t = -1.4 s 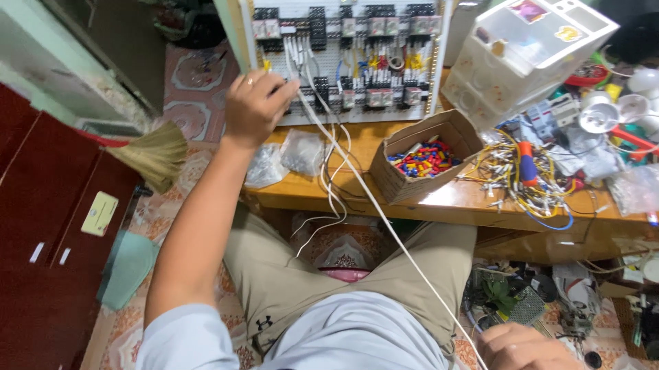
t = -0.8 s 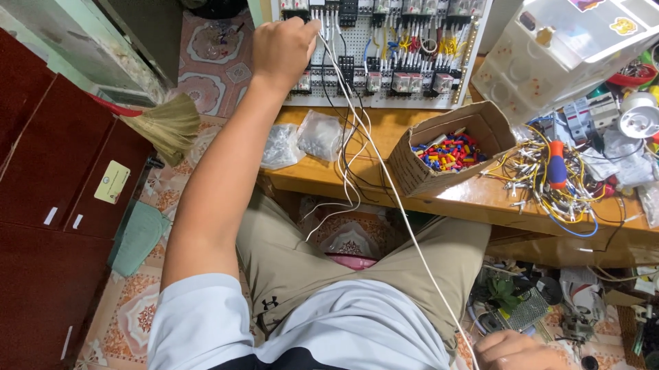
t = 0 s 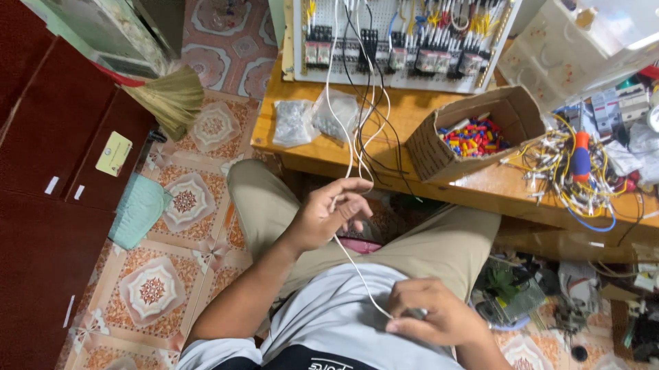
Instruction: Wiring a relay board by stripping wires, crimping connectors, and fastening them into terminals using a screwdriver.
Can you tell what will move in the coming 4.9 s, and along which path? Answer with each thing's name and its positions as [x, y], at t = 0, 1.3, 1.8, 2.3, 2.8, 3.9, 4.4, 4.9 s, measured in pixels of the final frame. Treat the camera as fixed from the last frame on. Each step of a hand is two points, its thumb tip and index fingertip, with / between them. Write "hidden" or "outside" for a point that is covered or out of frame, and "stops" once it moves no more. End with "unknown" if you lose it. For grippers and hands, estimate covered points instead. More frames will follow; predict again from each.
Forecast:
long white wire: [349, 170] [336, 102] [336, 102] [336, 102] [342, 116] [357, 126] [365, 123] [362, 123]
red insulating sleeve: hidden hidden hidden [507, 109] [491, 150] [449, 205] [455, 202] [448, 200]
left hand: [358, 202]/[367, 186] [458, 166]/[431, 99] [423, 164]/[399, 125] [342, 188]/[329, 172] [337, 207]/[348, 209] [402, 197]/[405, 193] [406, 204]/[404, 202] [405, 203]/[404, 202]
right hand: [386, 326]/[398, 321] [509, 123]/[499, 117] [497, 124]/[499, 129] [490, 122]/[506, 116] [474, 155]/[480, 150] [436, 210]/[441, 203] [443, 210]/[451, 199] [441, 208]/[448, 197]

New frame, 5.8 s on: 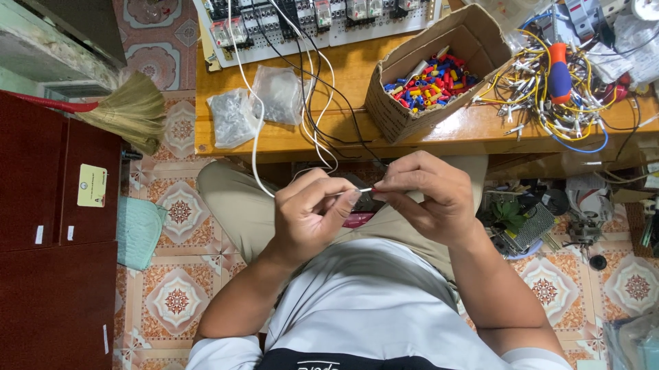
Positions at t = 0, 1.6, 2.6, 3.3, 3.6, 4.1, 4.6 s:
long white wire: [258, 129] [404, 20] [358, 42] [273, 96] stops
thin black wire: hidden hidden hidden [311, 99] [311, 99] [290, 115] [332, 86]
red insulating sleeve: [377, 188] outside stops
left hand: [355, 189]/[356, 192] outside [323, 74]/[318, 58] [258, 175]/[277, 160] [269, 192]/[279, 176] [285, 178]/[290, 169] [359, 143]/[362, 131]
right hand: [376, 191]/[375, 187] outside [518, 26]/outside [317, 184]/[316, 176] [328, 221]/[322, 203] [433, 204]/[429, 184] [444, 74]/[441, 72]

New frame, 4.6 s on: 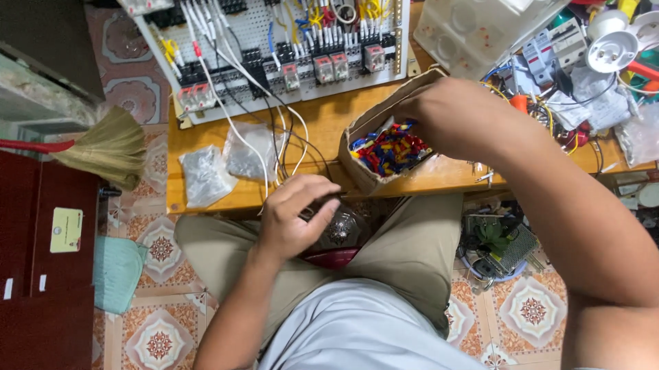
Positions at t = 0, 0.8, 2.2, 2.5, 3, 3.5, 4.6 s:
cardboard box of colored sleeves: [396, 139] [398, 140] [435, 126] stops
thin black wire: [307, 144] [294, 131] [296, 134] [298, 135] [274, 159] [256, 202] [256, 202]
thin black wire: hidden hidden hidden hidden hidden [253, 151] [267, 128]
red insulating sleeve: hidden hidden hidden [443, 103] [376, 178] [354, 228] [365, 255]
left hand: [336, 202]/[338, 190] [326, 178]/[324, 171] [324, 181]/[323, 177] [325, 184]/[325, 179] [323, 212]/[320, 196] [313, 231]/[307, 217] [274, 122]/[275, 121]
right hand: [416, 130]/[413, 127] [413, 140]/[404, 127] [445, 122]/[444, 120] [450, 109]/[443, 102] [385, 174]/[374, 170] [358, 225]/[353, 221] [369, 253]/[366, 253]

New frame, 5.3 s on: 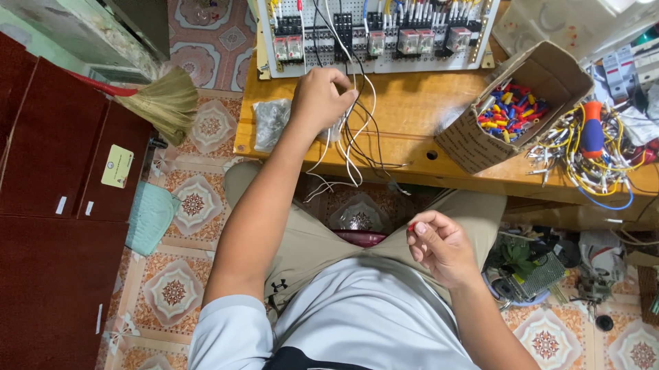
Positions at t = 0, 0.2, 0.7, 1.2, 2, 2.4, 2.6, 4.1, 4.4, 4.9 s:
thin black wire: [353, 95] [352, 98] [349, 121] [341, 154] [331, 148] [330, 148] [329, 147] [334, 147] [335, 147] [376, 180]
red insulating sleeve: [412, 227] [412, 231] [412, 236] [418, 228] [419, 181] [422, 189] [414, 190] [376, 204] [381, 207] [367, 140]
red insulating sleeve: hidden hidden hidden hidden hidden hidden hidden [429, 210] [409, 213] hidden
left hand: [351, 93]/[351, 94] [349, 100]/[353, 100] [360, 162]/[356, 156] [346, 197]/[347, 191] [358, 203]/[363, 202] [361, 200]/[364, 200] [363, 202]/[364, 200] [367, 203]/[369, 199] [374, 207]/[375, 202] [351, 137]/[362, 135]
right hand: [418, 226]/[414, 226] [418, 228]/[413, 227] [419, 234]/[414, 230] [425, 229]/[418, 223] [428, 188]/[418, 175] [430, 191]/[417, 183] [422, 197]/[415, 185] [430, 214]/[437, 198] [410, 216]/[408, 206] [427, 259]/[427, 247]

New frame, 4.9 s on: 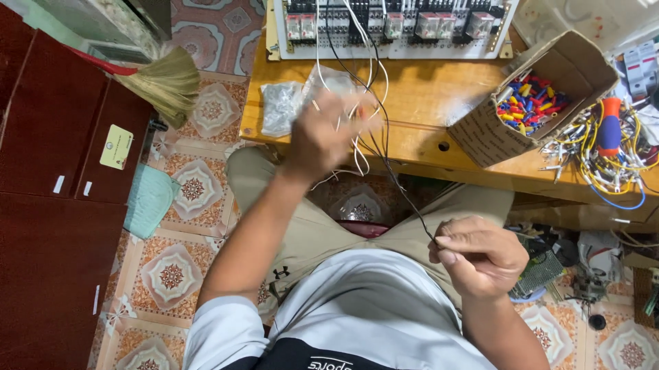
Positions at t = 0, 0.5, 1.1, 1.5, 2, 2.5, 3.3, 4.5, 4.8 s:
long white wire: [327, 90] [327, 90] [336, 111] [321, 120] [300, 133] [317, 137] [303, 131] [298, 131] [319, 119]
thin black wire: [389, 170] [377, 122] stops
red insulating sleeve: [380, 126] [372, 66] stops
red insulating sleeve: hidden hidden hidden hidden hidden hidden [415, 188] [399, 207] [397, 207]
left hand: [364, 123]/[376, 122] [320, 84]/[325, 51] [324, 161]/[319, 156] [303, 182]/[301, 179] [289, 180]/[289, 179] [315, 193]/[288, 174] [352, 193]/[357, 194] [349, 191]/[353, 194] [359, 196]/[362, 202]
right hand: [438, 252]/[438, 240] [447, 179]/[447, 176] [444, 194]/[455, 175] [426, 217]/[429, 204] [362, 251]/[361, 216] [377, 265]/[368, 259] [421, 193]/[421, 180] [399, 206]/[396, 199] [395, 211]/[397, 206]

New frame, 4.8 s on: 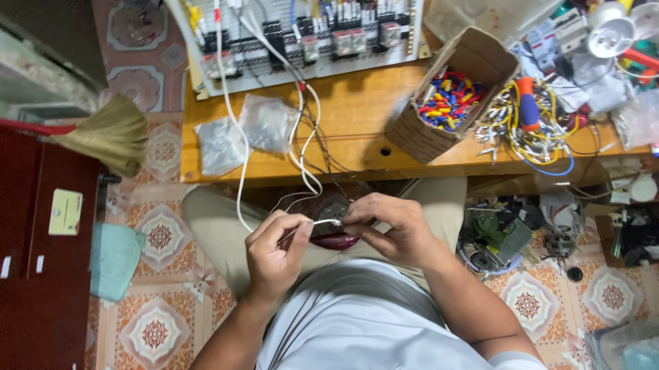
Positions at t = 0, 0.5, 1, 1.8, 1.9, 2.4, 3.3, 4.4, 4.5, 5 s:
long white wire: [246, 154] [258, 146] [283, 171] [272, 122] [269, 121] [245, 116] stops
red insulating sleeve: [345, 222] [341, 222] [301, 176] [246, 111] [243, 110] [226, 102] stops
red insulating sleeve: hidden hidden hidden hidden hidden hidden [464, 80] [501, 57] [503, 56] [506, 62]
red insulating sleeve: hidden hidden hidden hidden hidden hidden hidden [495, 60] [503, 54] [416, 69]
left hand: [307, 220]/[312, 225] [331, 225]/[333, 218] [290, 171]/[289, 175] [248, 108]/[250, 97] [243, 109]/[244, 90] [220, 100]/[216, 86] [251, 132]/[246, 129] [498, 59]/[497, 59] [496, 56]/[492, 64] [413, 73]/[412, 71]
right hand: [344, 226]/[344, 221] [352, 217]/[353, 208] [437, 246]/[450, 236] [434, 212]/[423, 193] [458, 189]/[455, 173] [462, 89]/[468, 92] [483, 90]/[463, 78] [495, 81]/[498, 51] [493, 81]/[498, 48] [498, 84]/[501, 53]

